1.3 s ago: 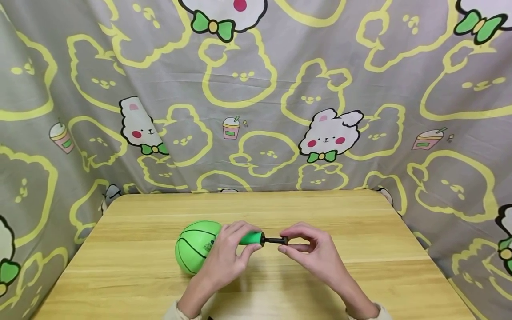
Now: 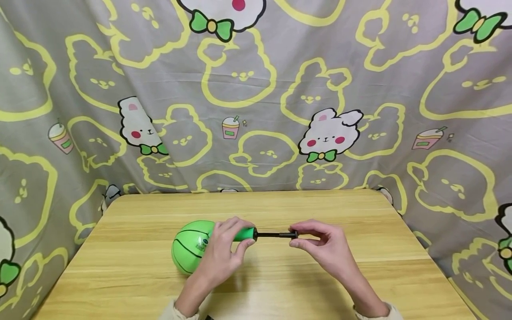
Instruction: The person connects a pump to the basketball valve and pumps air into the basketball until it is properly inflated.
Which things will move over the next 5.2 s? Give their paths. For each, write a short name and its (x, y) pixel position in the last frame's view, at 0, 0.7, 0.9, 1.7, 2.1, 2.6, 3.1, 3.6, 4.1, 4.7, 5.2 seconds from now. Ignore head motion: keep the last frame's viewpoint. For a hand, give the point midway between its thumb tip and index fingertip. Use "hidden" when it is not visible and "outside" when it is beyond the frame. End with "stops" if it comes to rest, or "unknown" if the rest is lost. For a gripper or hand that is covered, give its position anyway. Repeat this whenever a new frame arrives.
green and black hand pump: (250, 234) (259, 243) (259, 242) (254, 235) (252, 233) (250, 233) (253, 236) (257, 242) (259, 241) (253, 235) (246, 231)
left hand: (256, 236) (268, 246) (268, 245) (261, 239) (257, 236) (255, 235) (260, 239) (265, 244) (266, 245) (259, 239) (250, 233)
right hand: (292, 237) (275, 246) (275, 247) (291, 242) (305, 239) (303, 237) (287, 240) (274, 245) (273, 246) (287, 241) (300, 236)

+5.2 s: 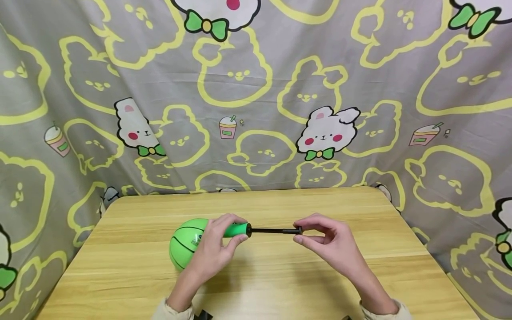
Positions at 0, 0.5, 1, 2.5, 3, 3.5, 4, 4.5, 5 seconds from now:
green and black hand pump: (244, 230) (245, 231) (251, 235) (251, 234) (246, 231) (245, 232) (251, 235) (257, 241) (260, 243)
left hand: (248, 232) (250, 233) (258, 238) (257, 238) (251, 232) (251, 233) (259, 238) (266, 244) (268, 245)
right hand: (298, 234) (298, 234) (286, 239) (284, 239) (301, 233) (297, 234) (285, 240) (276, 246) (275, 248)

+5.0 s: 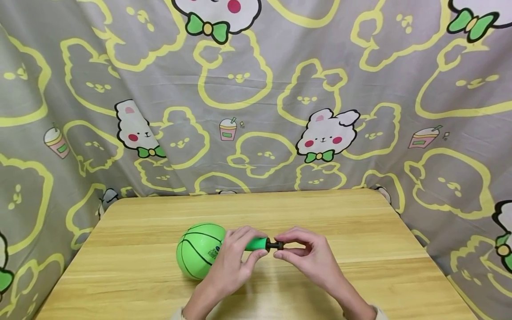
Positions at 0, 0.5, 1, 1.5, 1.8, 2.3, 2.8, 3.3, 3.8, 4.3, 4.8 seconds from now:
green and black hand pump: (260, 244) (253, 237) (247, 232) (248, 234) (251, 236) (256, 242) (259, 246) (261, 245) (253, 239) (248, 234) (250, 236)
left hand: (268, 247) (260, 242) (252, 235) (253, 236) (258, 239) (265, 246) (269, 248) (269, 248) (261, 242) (253, 237) (256, 239)
right hand: (276, 250) (286, 244) (301, 238) (299, 238) (293, 240) (280, 247) (274, 251) (279, 251) (291, 246) (304, 240) (303, 239)

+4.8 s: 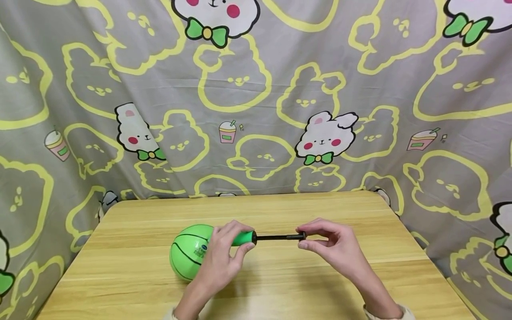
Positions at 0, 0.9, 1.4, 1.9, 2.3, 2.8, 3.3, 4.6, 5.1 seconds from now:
green and black hand pump: (249, 237) (255, 244) (258, 248) (259, 248) (253, 242) (247, 237) (247, 237) (258, 249) (262, 250)
left hand: (256, 240) (264, 247) (267, 252) (267, 251) (261, 245) (252, 239) (253, 240) (267, 252) (270, 252)
right hand: (302, 240) (281, 249) (274, 254) (278, 253) (288, 248) (302, 243) (299, 242) (274, 253) (280, 255)

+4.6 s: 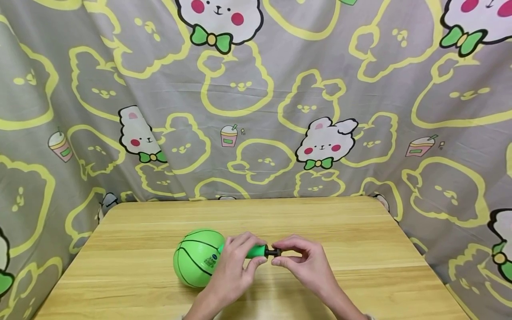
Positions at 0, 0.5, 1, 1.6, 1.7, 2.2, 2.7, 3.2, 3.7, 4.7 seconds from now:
green and black hand pump: (258, 252) (263, 252) (255, 245) (250, 240) (251, 240) (251, 242) (255, 247) (260, 251) (258, 246) (251, 240)
left hand: (268, 255) (271, 255) (262, 249) (255, 244) (256, 244) (258, 245) (264, 250) (270, 254) (266, 250) (257, 243)
right hand: (274, 256) (281, 258) (294, 251) (305, 247) (306, 247) (299, 246) (283, 251) (275, 255) (287, 251) (304, 245)

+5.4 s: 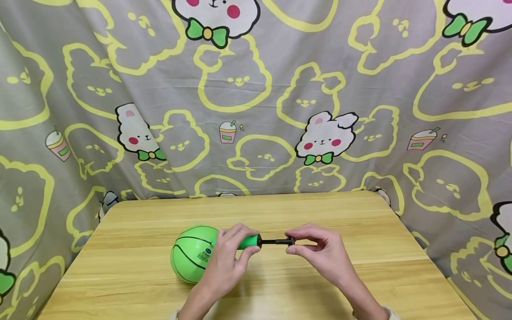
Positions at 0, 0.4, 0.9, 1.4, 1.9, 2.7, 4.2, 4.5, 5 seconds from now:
green and black hand pump: (253, 241) (256, 244) (261, 248) (256, 241) (252, 238) (251, 239) (259, 246) (256, 243) (253, 239)
left hand: (261, 244) (266, 248) (270, 252) (262, 246) (257, 241) (258, 242) (266, 249) (262, 246) (258, 242)
right hand: (289, 244) (277, 249) (277, 254) (293, 249) (308, 245) (295, 244) (284, 251) (294, 247) (310, 243)

